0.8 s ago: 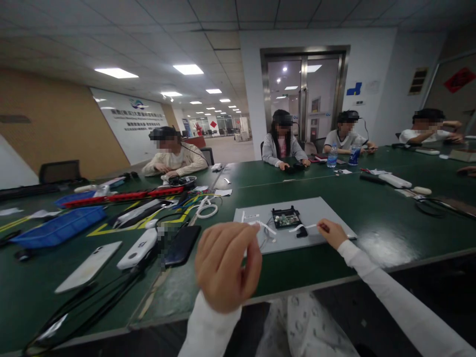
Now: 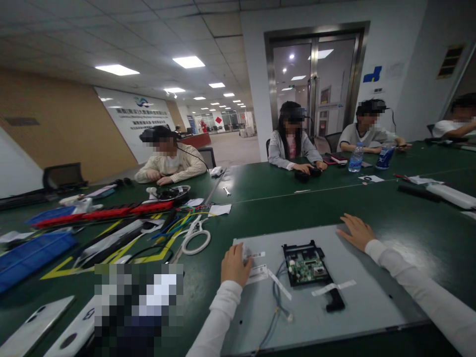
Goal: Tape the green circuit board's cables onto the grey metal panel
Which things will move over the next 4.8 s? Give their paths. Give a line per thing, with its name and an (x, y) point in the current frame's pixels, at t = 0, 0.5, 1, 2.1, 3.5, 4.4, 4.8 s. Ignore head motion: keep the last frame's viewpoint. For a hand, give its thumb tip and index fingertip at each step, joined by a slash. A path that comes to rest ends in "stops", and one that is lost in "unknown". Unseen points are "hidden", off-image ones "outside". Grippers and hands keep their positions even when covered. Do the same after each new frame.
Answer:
white tape strip: (244, 253) (242, 251) (238, 254) (248, 249) (286, 249) stops
left hand: (248, 257)/(243, 244) (245, 260)/(243, 246) (238, 265)/(235, 249) (249, 256)/(249, 243) (282, 251)/(280, 237) (281, 274)/(287, 265) (282, 272)/(285, 266)
right hand: (341, 231)/(342, 220) (340, 232)/(342, 222) (337, 235)/(340, 225) (299, 224)/(297, 222) (295, 237)/(296, 238) (294, 240)/(295, 241) (295, 241)/(297, 242)

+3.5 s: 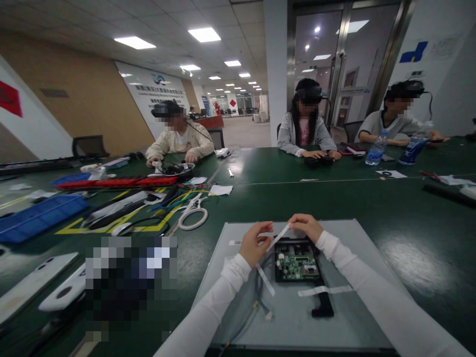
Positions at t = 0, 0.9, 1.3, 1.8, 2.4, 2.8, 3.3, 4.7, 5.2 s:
left hand: (273, 239)/(272, 224) (267, 263)/(275, 255) (268, 261)/(274, 255) stops
right hand: (289, 226)/(290, 228) (288, 229)/(289, 230) (289, 230)/(291, 232) (290, 230)/(291, 232) (290, 230)/(291, 233) (286, 234)/(291, 234) (283, 234)/(290, 234) (285, 230)/(282, 230) (289, 225)/(285, 226)

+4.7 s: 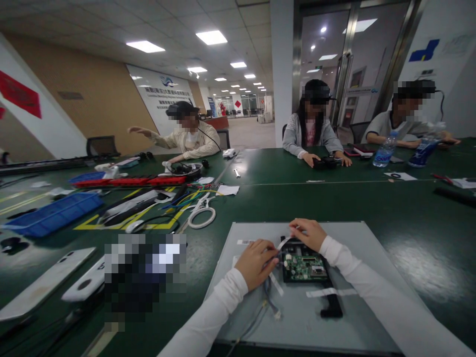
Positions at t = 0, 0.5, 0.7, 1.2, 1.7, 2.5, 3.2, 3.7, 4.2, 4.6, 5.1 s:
left hand: (277, 260)/(282, 254) (276, 258)/(280, 255) (277, 260)/(282, 251) (277, 260)/(282, 253) (276, 258)/(280, 256) (276, 258)/(281, 250) (276, 258)/(281, 253) (275, 256)/(278, 257) (271, 256)/(274, 255) (270, 271)/(271, 248) (283, 315)/(283, 257)
right hand: (293, 230)/(290, 229) (296, 225)/(292, 226) (294, 233)/(287, 228) (292, 232)/(288, 228) (293, 228)/(291, 229) (296, 229)/(291, 228) (294, 228)/(290, 227) (296, 225)/(294, 227) (301, 221)/(298, 222) (316, 230)/(314, 224) (342, 259)/(336, 243)

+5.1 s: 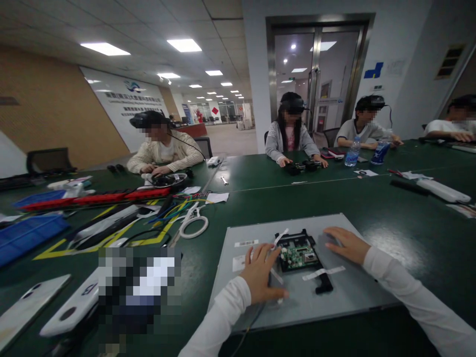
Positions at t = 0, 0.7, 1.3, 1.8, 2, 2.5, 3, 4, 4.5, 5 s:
left hand: (287, 299)/(281, 250) (295, 328)/(294, 258) (298, 294)/(306, 280) (317, 319)/(320, 286) (318, 320)/(321, 286) (320, 320)/(322, 286) (318, 320)/(322, 285) (316, 316)/(319, 289) (314, 310)/(319, 292) (318, 318)/(323, 283)
right hand: (329, 245)/(323, 233) (332, 242)/(328, 230) (326, 260)/(326, 263) (328, 271)/(332, 266) (328, 271)/(332, 265) (329, 270)/(332, 264) (332, 270)/(333, 265) (334, 269)/(335, 265) (335, 269)/(335, 265) (331, 268)/(336, 264)

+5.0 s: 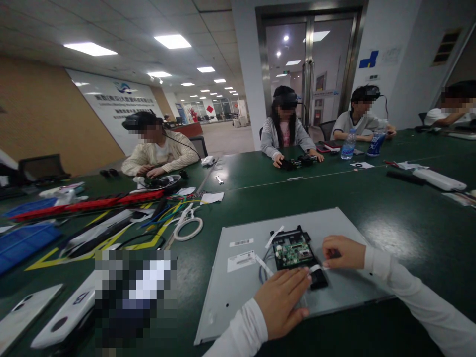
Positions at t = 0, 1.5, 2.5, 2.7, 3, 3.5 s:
left hand: (311, 319)/(316, 282) (313, 320)/(316, 283) (303, 307)/(309, 290) (285, 290)/(293, 276) (263, 278)/(270, 262) (268, 294)/(272, 268)

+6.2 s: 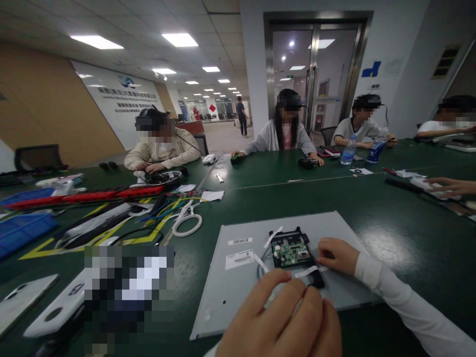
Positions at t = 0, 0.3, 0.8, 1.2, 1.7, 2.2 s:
grey metal panel with circuit board: (286, 260) (286, 260) (287, 260) (305, 257) (331, 244) (355, 232)
right hand: (319, 259)/(325, 259) (315, 240)/(312, 228) (306, 217)/(309, 215) (331, 221)/(334, 220) unknown

